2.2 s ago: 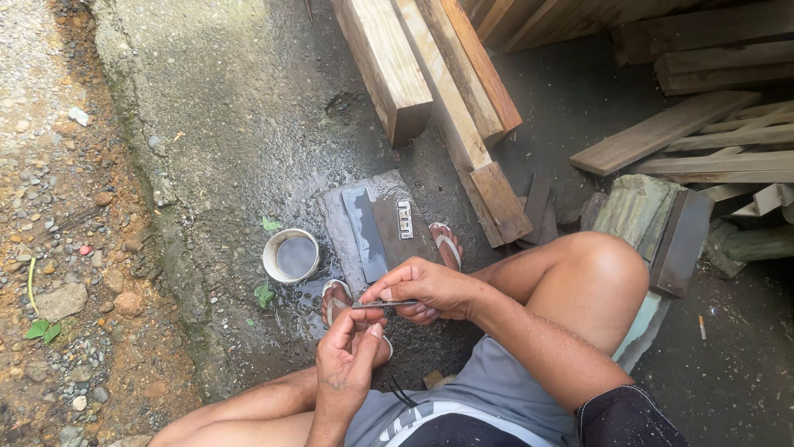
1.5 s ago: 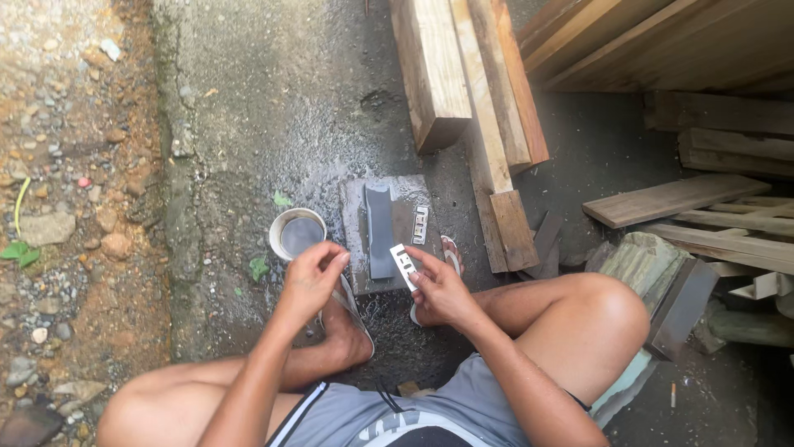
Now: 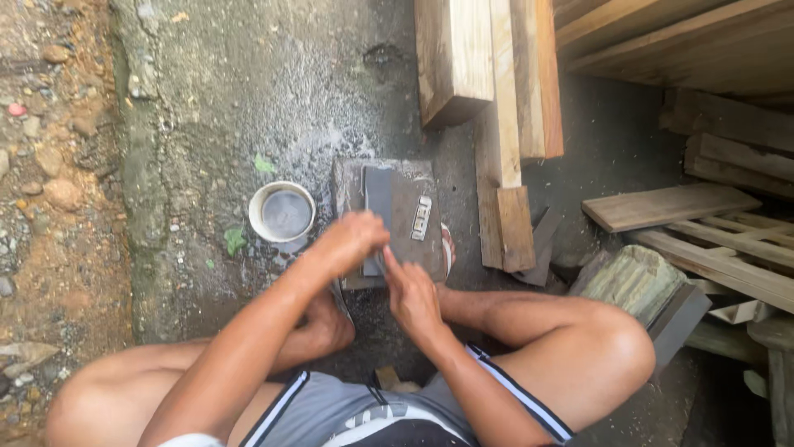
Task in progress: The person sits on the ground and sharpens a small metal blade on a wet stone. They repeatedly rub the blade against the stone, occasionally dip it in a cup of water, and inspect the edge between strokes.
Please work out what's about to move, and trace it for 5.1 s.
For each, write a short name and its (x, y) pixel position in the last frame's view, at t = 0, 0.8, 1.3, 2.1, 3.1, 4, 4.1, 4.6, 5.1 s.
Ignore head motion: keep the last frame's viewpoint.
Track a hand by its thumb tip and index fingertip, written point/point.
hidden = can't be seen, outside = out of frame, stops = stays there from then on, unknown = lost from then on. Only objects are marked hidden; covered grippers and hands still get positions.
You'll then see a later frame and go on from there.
small slotted metal blade: (381, 261) (381, 282) hidden hidden hidden hidden hidden hidden hidden
left hand: (370, 250)/(372, 250) (375, 255)/(378, 255) (370, 232)/(373, 233) (369, 218)/(371, 218) (378, 261)/(380, 261) (365, 227)/(369, 229) (369, 222)/(370, 224) (371, 246)/(375, 245) (371, 244)/(371, 242)
right hand: (390, 278)/(386, 249) (388, 286)/(382, 250) (396, 270)/(386, 236) (388, 261)/(382, 220) (396, 290)/(389, 255) (387, 246)/(382, 210) (393, 264)/(384, 225) (388, 274)/(385, 236) (393, 284)/(387, 247)

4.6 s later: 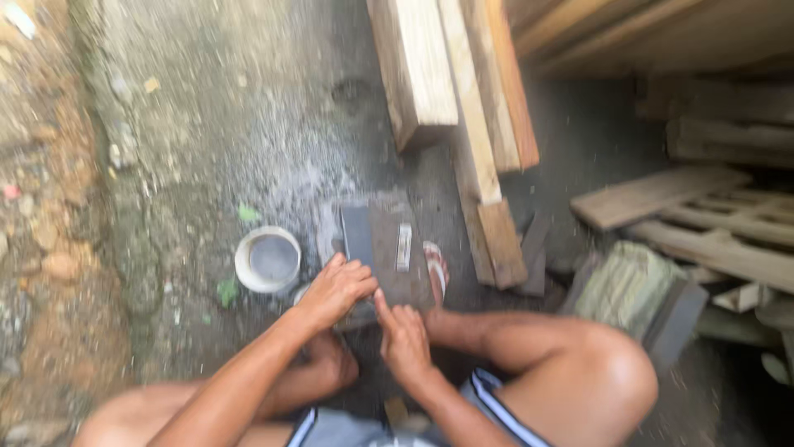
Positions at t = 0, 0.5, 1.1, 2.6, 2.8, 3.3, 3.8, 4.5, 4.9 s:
left hand: (360, 273)/(363, 272) (361, 270)/(361, 268) (364, 277)/(362, 280) (355, 273)/(362, 272) (357, 248)/(363, 246) (361, 283)/(364, 282) (356, 269)/(361, 270) (354, 268)/(359, 266) (349, 267)/(349, 266)

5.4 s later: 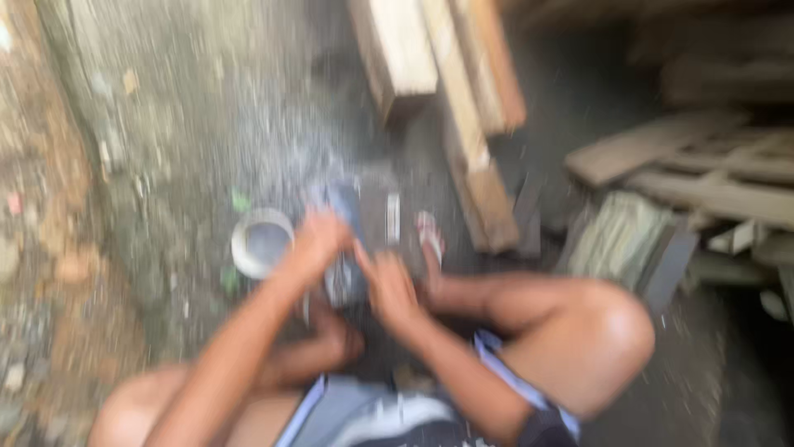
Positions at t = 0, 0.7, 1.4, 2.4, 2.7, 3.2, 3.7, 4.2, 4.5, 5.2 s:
left hand: (345, 246)/(349, 248) (349, 235)/(350, 235) (343, 222)/(344, 221) (348, 231)/(348, 231) (354, 237)/(354, 238) (340, 242)/(341, 243) (350, 244)/(352, 245) (340, 227)/(343, 227) (355, 252)/(352, 254) (354, 245)/(356, 247)
right hand: (375, 280)/(357, 248) (374, 271)/(358, 239) (372, 269)/(357, 234) (376, 261)/(361, 227) (378, 265)/(366, 234) (376, 276)/(360, 243) (375, 272)/(362, 237) (368, 267)/(353, 225) (376, 270)/(362, 234) (378, 273)/(363, 240)

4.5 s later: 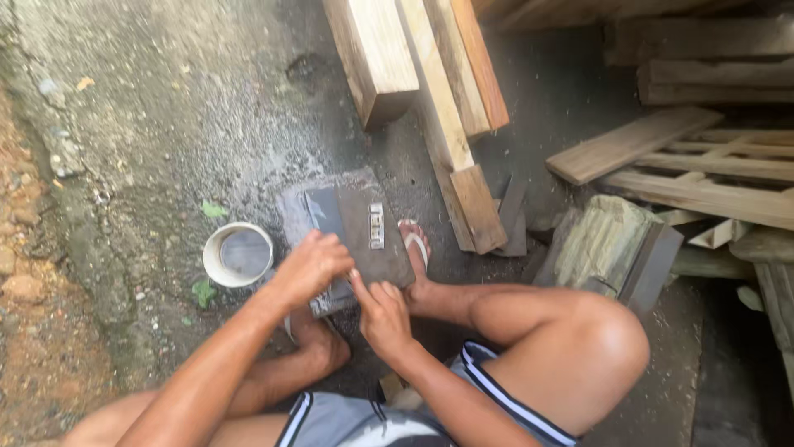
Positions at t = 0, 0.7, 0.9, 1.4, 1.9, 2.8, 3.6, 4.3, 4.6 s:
small slotted metal blade: hidden (354, 281) hidden hidden hidden (337, 252) (346, 290) (349, 312) (347, 325)
left hand: (340, 262)/(337, 263) (338, 254)/(340, 256) (323, 225)/(323, 226) (328, 253)/(330, 254) (327, 237)/(327, 237) (235, 236)/(242, 238) (256, 242)/(268, 250) (329, 305)/(338, 286) (322, 321)/(329, 315)
right hand: (363, 278)/(346, 242) (365, 282)/(347, 250) (362, 284)/(342, 250) (361, 277)/(345, 246) (360, 276)/(341, 241) (344, 266)/(315, 246) (352, 278)/(337, 280) (356, 312)/(336, 312) (375, 317)/(339, 323)

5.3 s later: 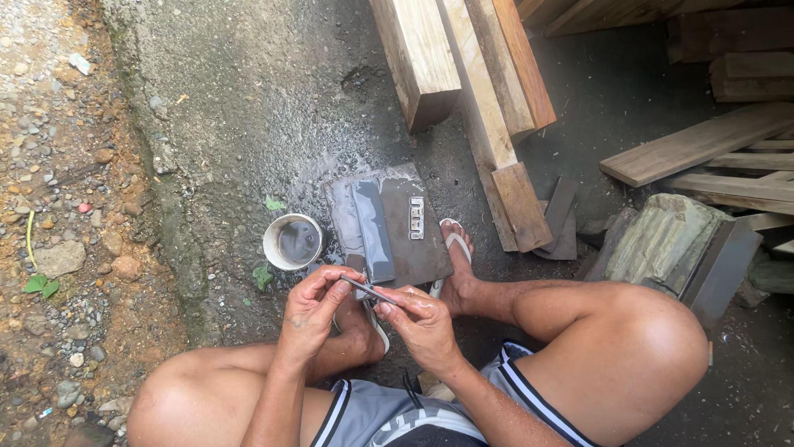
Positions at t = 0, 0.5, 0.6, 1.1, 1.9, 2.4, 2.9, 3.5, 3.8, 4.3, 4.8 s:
left hand: (348, 284)/(356, 278) (350, 275)/(357, 267) (352, 274)/(359, 266) (383, 279)/(361, 264) (376, 277)/(357, 264) (355, 273)/(366, 258) (350, 273)/(364, 264) (353, 274)/(365, 270) (354, 273)/(367, 276) (355, 269)/(371, 278) (355, 266)/(370, 276)
right hand: (383, 310)/(375, 291) (383, 303)/(374, 287) (385, 300)/(375, 287) (385, 298)/(376, 284) (378, 302)/(371, 283) (381, 298)/(376, 280) (384, 297)/(379, 280) stops

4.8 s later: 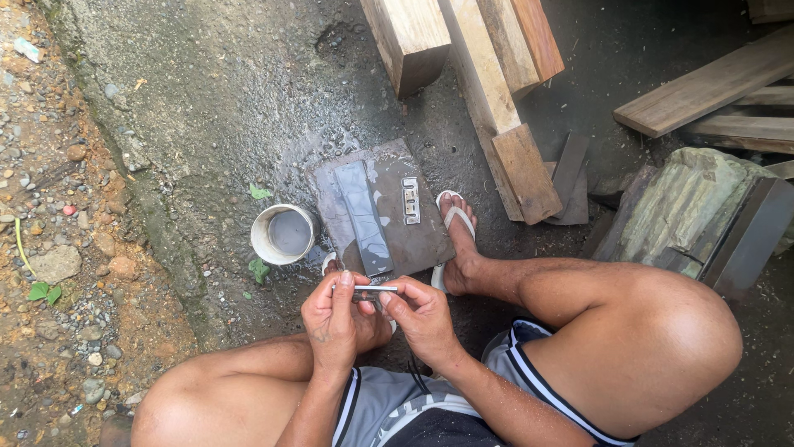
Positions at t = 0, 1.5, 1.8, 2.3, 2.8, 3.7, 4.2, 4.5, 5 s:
small slotted metal blade: (371, 288) (369, 284) (370, 287) (392, 293) (396, 265) (387, 225) (408, 267) (404, 266) (398, 265)
left hand: (347, 275)/(365, 283) (365, 293)/(369, 277) (355, 294)/(355, 285) (333, 278)/(360, 258) (377, 257)/(377, 247) (387, 250)/(392, 247) (388, 244)/(393, 242) (389, 254)/(394, 255) (385, 236)/(388, 237)
right hand: (384, 298)/(375, 297) (388, 291)/(379, 285) (390, 293)/(379, 286) (408, 309)/(398, 287) (410, 275)/(398, 250) (422, 280)/(403, 264) (417, 269)/(399, 243) (419, 280)/(397, 254) (417, 265)/(397, 241)

